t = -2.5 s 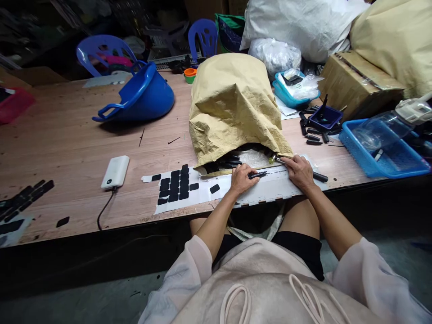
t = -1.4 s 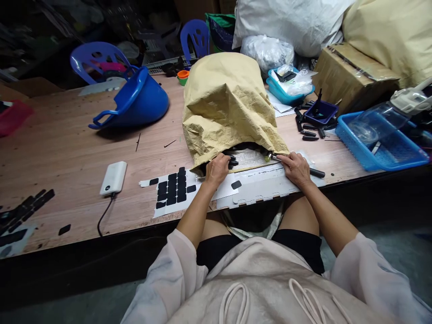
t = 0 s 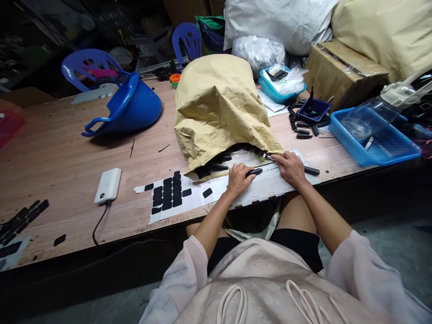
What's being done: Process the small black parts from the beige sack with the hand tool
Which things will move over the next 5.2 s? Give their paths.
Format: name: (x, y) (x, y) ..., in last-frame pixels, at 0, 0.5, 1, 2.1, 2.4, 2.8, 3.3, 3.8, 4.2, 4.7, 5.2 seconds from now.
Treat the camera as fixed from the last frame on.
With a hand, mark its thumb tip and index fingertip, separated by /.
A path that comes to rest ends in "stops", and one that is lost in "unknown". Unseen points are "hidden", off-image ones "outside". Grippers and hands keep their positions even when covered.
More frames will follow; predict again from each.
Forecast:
small hammer with black grip: (288, 164) (280, 172) (282, 175) (290, 164) (290, 164) (290, 164) (290, 164) (288, 169) (273, 179) (286, 166) (290, 164)
small black plastic part: (254, 172) (250, 171) (251, 171) (262, 221) hidden hidden hidden hidden hidden hidden hidden
small black plastic part: hidden hidden hidden (220, 166) (220, 166) (221, 167) (254, 171) (253, 171) (248, 171) (252, 170) (264, 186)
left hand: (253, 175)/(255, 170) (252, 174)/(253, 170) (252, 174)/(253, 170) (263, 223)/(265, 219) (259, 226)/(263, 214) (219, 169)/(220, 165) (253, 174)/(252, 172) (252, 174)/(251, 171) (252, 172)/(250, 172) (252, 173)/(251, 170) (262, 190)/(262, 187)
right hand: (277, 160)/(271, 156) (273, 168)/(266, 160) (274, 174)/(263, 165) (279, 161)/(274, 157) (278, 160)/(274, 157) (278, 161)/(274, 157) (278, 161)/(274, 157) (276, 164)/(269, 159) (264, 175)/(256, 169) (277, 163)/(271, 158) (278, 161)/(273, 157)

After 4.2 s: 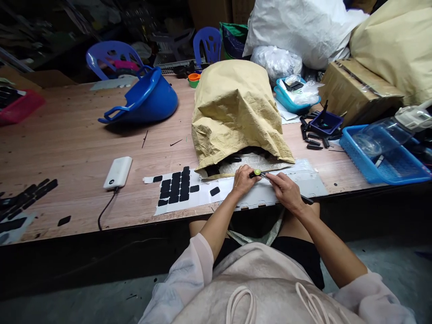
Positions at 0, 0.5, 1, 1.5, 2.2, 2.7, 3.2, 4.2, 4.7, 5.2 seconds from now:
small hammer with black grip: (281, 185) (295, 175) (298, 173) (298, 173) (299, 173) (298, 173) (296, 176) (298, 174) stops
small black plastic part: (255, 175) (260, 174) (271, 191) hidden hidden hidden hidden hidden hidden hidden
small black plastic part: hidden hidden hidden hidden (237, 161) (259, 174) (259, 174) (259, 174) (266, 189) hidden
left hand: (260, 176)/(258, 176) (259, 177)/(259, 174) (269, 196)/(269, 192) unknown
right hand: (273, 180)/(265, 174) (286, 170)/(280, 164) (287, 168)/(282, 164) (287, 168)/(283, 164) (286, 168)/(283, 164) (286, 168)/(282, 164) (285, 170)/(280, 166) (286, 169)/(281, 163) stops

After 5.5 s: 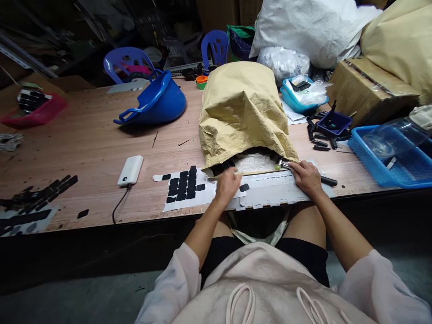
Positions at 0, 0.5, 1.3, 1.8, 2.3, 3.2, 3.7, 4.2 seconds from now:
small hammer with black grip: (305, 173) (305, 173) (303, 176) (292, 183) (307, 174) (305, 173) (306, 174) (311, 173)
small black plastic part: hidden (239, 168) (263, 175) (262, 173) (263, 175) hidden hidden hidden
left hand: (242, 178)/(240, 178) (241, 168)/(238, 168) (262, 178)/(261, 175) (263, 177)/(261, 175) (263, 178)/(262, 173) (266, 223)/(268, 214) (269, 177)/(272, 174) (270, 147)/(270, 142)
right hand: (292, 169)/(288, 164) (291, 169)/(287, 165) (290, 170)/(285, 164) (281, 178)/(273, 170) (293, 168)/(288, 164) (292, 169)/(288, 166) (293, 169)/(289, 165) (299, 167)/(295, 161)

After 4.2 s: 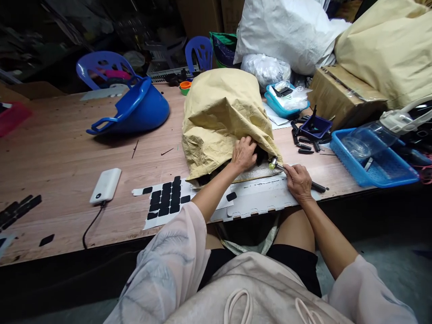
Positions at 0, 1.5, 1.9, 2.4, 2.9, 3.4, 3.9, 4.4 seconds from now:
small hammer with black grip: (297, 176) (296, 176) (296, 177) (296, 176) (296, 177) (281, 192) (274, 201) (285, 191)
left hand: (256, 153)/(256, 147) (256, 144)/(255, 134) (251, 153)/(253, 149) (245, 173)/(247, 169) (250, 190)/(249, 182) stops
right hand: (285, 170)/(282, 165) (285, 172)/(281, 166) (285, 171)/(281, 166) (284, 171)/(281, 166) (284, 171)/(281, 166) (272, 185)/(266, 177) (264, 194)/(256, 187) (275, 183)/(269, 175)

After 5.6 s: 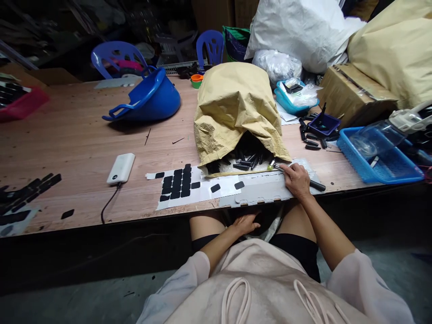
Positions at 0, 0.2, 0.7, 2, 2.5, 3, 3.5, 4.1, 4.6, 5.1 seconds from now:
small hammer with black grip: (296, 176) (296, 177) (295, 176) (282, 187) (295, 175) (295, 175) (295, 175) (294, 175) (296, 178) (277, 190)
small black plastic part: hidden hidden (244, 167) (254, 176) (254, 177) (275, 220) hidden hidden hidden hidden
small black plastic part: hidden hidden hidden hidden hidden (240, 165) (240, 165) (248, 170) (252, 177) (251, 176)
left hand: (259, 228)/(262, 217) (263, 238)/(268, 232) (245, 163)/(246, 162) (256, 179)/(256, 175) (255, 179)/(256, 175) (274, 223)/(275, 217) (266, 230)/(273, 222) (247, 173)/(248, 170) (254, 179)/(253, 175) (255, 178)/(254, 176)
right hand: (285, 171)/(279, 166) (285, 171)/(279, 166) (284, 171)/(279, 166) (270, 180)/(265, 174) (283, 168)/(280, 165) (282, 169)/(280, 166) (282, 169)/(279, 166) (282, 170)/(279, 166) (282, 169)/(280, 167) (266, 182)/(261, 175)

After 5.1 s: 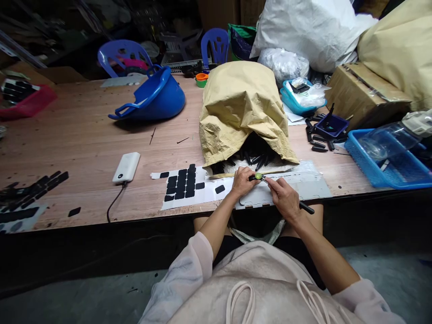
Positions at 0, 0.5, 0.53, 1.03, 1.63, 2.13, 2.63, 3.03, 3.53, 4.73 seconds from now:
small hammer with black grip: (283, 193) (297, 181) (297, 179) (299, 173) (300, 174) (301, 174) (300, 175) (302, 178) (288, 191) (300, 178)
small black plastic part: hidden hidden hidden hidden hidden (258, 162) (257, 178) (257, 178) (257, 178) (272, 229)
left hand: (260, 180)/(259, 178) (259, 181)/(259, 177) (259, 181)/(259, 177) (262, 192)/(262, 188) (263, 229)/(265, 222) (262, 165)/(259, 166) (256, 180)/(255, 177) (258, 180)/(258, 176) (259, 180)/(259, 176) (270, 227)/(270, 222)
right hand: (272, 184)/(266, 177) (283, 174)/(279, 167) (285, 172)/(281, 166) (285, 169)/(283, 166) (286, 169)/(283, 166) (286, 169)/(283, 167) (286, 169)/(283, 167) (287, 171)/(282, 167) (276, 184)/(268, 175) (285, 171)/(282, 168)

